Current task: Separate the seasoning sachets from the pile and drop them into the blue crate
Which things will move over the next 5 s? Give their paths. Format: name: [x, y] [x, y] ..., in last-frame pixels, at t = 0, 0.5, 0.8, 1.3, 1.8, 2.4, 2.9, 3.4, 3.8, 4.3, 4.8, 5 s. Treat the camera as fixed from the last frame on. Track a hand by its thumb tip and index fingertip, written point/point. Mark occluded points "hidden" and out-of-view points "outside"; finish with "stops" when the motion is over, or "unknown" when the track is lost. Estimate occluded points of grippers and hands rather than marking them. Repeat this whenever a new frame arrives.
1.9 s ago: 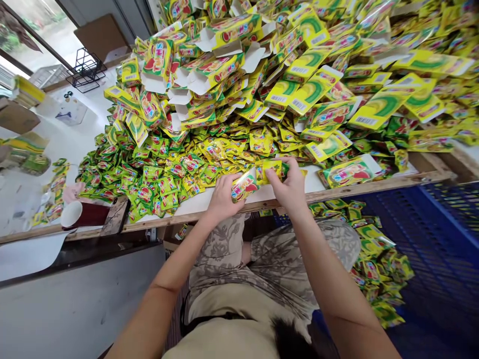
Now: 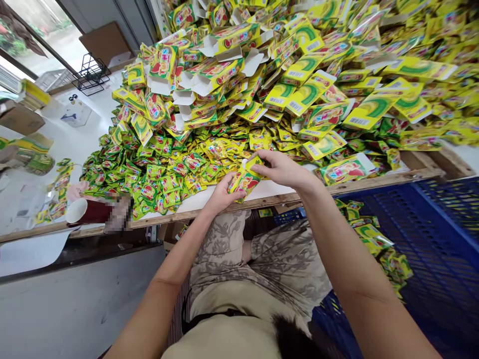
yellow-green seasoning carton: [244, 182] [245, 181] [243, 182] [240, 182] [239, 181] [237, 184] [235, 185] [235, 186] stops
stack of yellow and green sachets: [254, 165] [250, 166] [244, 171] [240, 172] [239, 173] [236, 176] [235, 175] hidden hidden hidden hidden hidden
left hand: [250, 191]/[243, 175] [254, 189]/[249, 172] [251, 192]/[247, 174] [253, 193]/[246, 182] [250, 190]/[244, 182] [249, 190]/[243, 183] [247, 188]/[241, 181] [248, 190]/[241, 183] [247, 190]/[243, 183] [243, 191]/[238, 187] stops
right hand: [251, 168]/[250, 167] [250, 170]/[246, 166] [249, 171]/[241, 170] [246, 177]/[241, 176] [242, 176]/[239, 176] [243, 175]/[239, 182] [241, 170]/[233, 172] [238, 175]/[236, 181] [239, 174]/[234, 179] [236, 174]/[228, 179] [237, 172]/[229, 173] [237, 169]/[232, 169]

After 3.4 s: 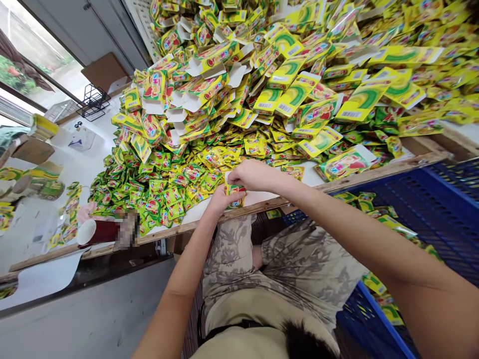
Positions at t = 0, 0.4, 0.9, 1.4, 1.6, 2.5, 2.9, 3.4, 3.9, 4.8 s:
left hand: [248, 196]/[242, 190] [247, 196]/[243, 190] [243, 197]/[238, 194] [244, 197]/[238, 192] [243, 197]/[238, 193] [245, 197]/[241, 186] [245, 198]/[242, 186] [241, 193]/[242, 181] [233, 183]/[235, 179] [232, 184]/[231, 183]
right hand: [237, 182]/[236, 188] [238, 181]/[234, 186] [234, 181]/[228, 187] [236, 179]/[228, 181] [235, 176]/[230, 177] [237, 185]/[240, 192] [233, 189]/[244, 198] [237, 182]/[230, 178] [233, 179]/[230, 180] [233, 184]/[234, 181]

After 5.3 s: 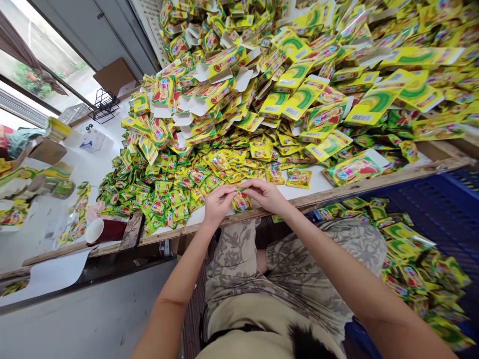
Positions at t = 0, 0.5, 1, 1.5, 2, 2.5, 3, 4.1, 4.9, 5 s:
small bunch of green and yellow sachets: hidden hidden [199, 187] [239, 195] [241, 201] [248, 200] [254, 191] [254, 179] [252, 183] [253, 184]
yellow-green seasoning carton: hidden hidden hidden hidden hidden hidden [202, 132] [253, 197] stops
left hand: [237, 194]/[238, 190] [216, 187]/[210, 179] [201, 184]/[201, 184] [231, 192]/[231, 193] [239, 198]/[233, 196] [249, 201]/[248, 196] [189, 131]/[200, 143] [251, 194]/[249, 196] [252, 194]/[248, 198] [251, 195]/[246, 200]
right hand: [240, 191]/[236, 190] [356, 196]/[355, 194] [274, 177]/[274, 165] [238, 196]/[251, 195] [242, 202]/[251, 192] [247, 206]/[242, 195] [252, 194]/[250, 189] [254, 181]/[250, 175] [254, 184]/[252, 180] [253, 188]/[249, 181]

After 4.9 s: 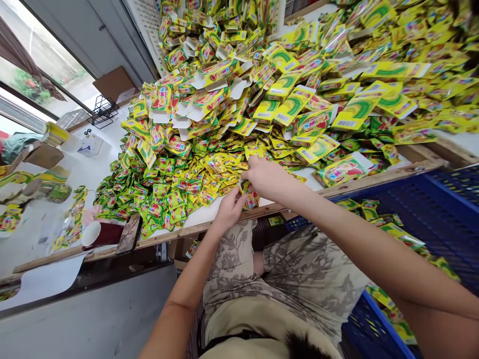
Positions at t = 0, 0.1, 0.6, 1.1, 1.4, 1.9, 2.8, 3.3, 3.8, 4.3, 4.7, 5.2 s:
left hand: [248, 196]/[245, 199] [247, 196]/[243, 201] [246, 196]/[247, 193] [249, 195]/[250, 194] [252, 199]/[249, 195] [251, 197]/[248, 189] [242, 188]/[243, 183] [243, 189]/[242, 186] [249, 186]/[249, 182] [248, 186]/[249, 183] [250, 188]/[250, 184] [256, 197]/[254, 191]
right hand: [250, 186]/[248, 182] [249, 189]/[245, 183] [249, 186]/[248, 183] [255, 184]/[250, 187] [253, 184]/[251, 189] [253, 181]/[248, 179] [250, 181]/[246, 181] [252, 174]/[245, 175] [257, 169]/[249, 168] [252, 178]/[249, 182] [251, 177]/[247, 182] [259, 184]/[252, 189]

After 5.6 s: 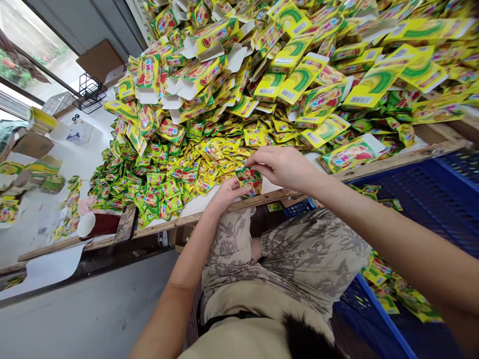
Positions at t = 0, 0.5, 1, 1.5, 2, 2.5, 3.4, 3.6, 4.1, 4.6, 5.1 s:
small bunch of green and yellow sachets: [248, 176] [253, 188] [255, 200] [256, 199] [258, 197] [261, 191] [253, 194] [250, 193] hidden hidden hidden
yellow-green seasoning carton: [251, 185] [251, 192] [254, 203] [255, 203] [256, 200] [257, 195] [245, 199] [243, 199] [245, 201] [248, 207] [245, 173]
left hand: [255, 189]/[253, 183] [259, 202]/[260, 193] [256, 207]/[265, 188] [257, 207]/[265, 188] [259, 203]/[266, 187] [264, 205]/[259, 189] [254, 202]/[252, 192] [257, 204]/[255, 193] [263, 210]/[257, 199] [262, 212]/[267, 209] [250, 171]/[246, 172]
right hand: [254, 167]/[246, 168] [264, 190]/[265, 194] [271, 201]/[265, 202] [279, 201]/[265, 201] [275, 196]/[266, 195] [283, 193]/[270, 194] [271, 198]/[260, 203] [268, 197]/[258, 201] [262, 199]/[257, 205] [254, 194]/[249, 201] [246, 162]/[243, 165]

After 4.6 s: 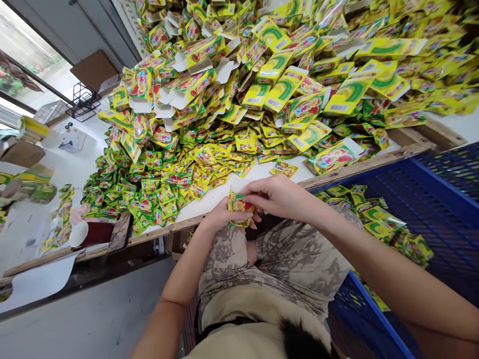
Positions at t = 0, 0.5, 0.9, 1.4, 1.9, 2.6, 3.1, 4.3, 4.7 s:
yellow-green seasoning carton: [240, 210] [237, 178] [236, 185] [233, 187] [233, 188] stops
left hand: [253, 215]/[258, 212] [241, 176]/[238, 177] [240, 183]/[243, 181] [234, 178]/[237, 175] [232, 176]/[236, 171] [232, 185]/[235, 178] [228, 177]/[229, 176] [231, 187]/[229, 182] [231, 185]/[229, 181]
right hand: [245, 198]/[240, 204] [237, 167]/[235, 170] [235, 177]/[232, 177] [239, 167]/[237, 158] [230, 175]/[234, 172] [235, 183]/[235, 180] [228, 179]/[233, 175] [236, 186]/[234, 179] [238, 183]/[236, 180]

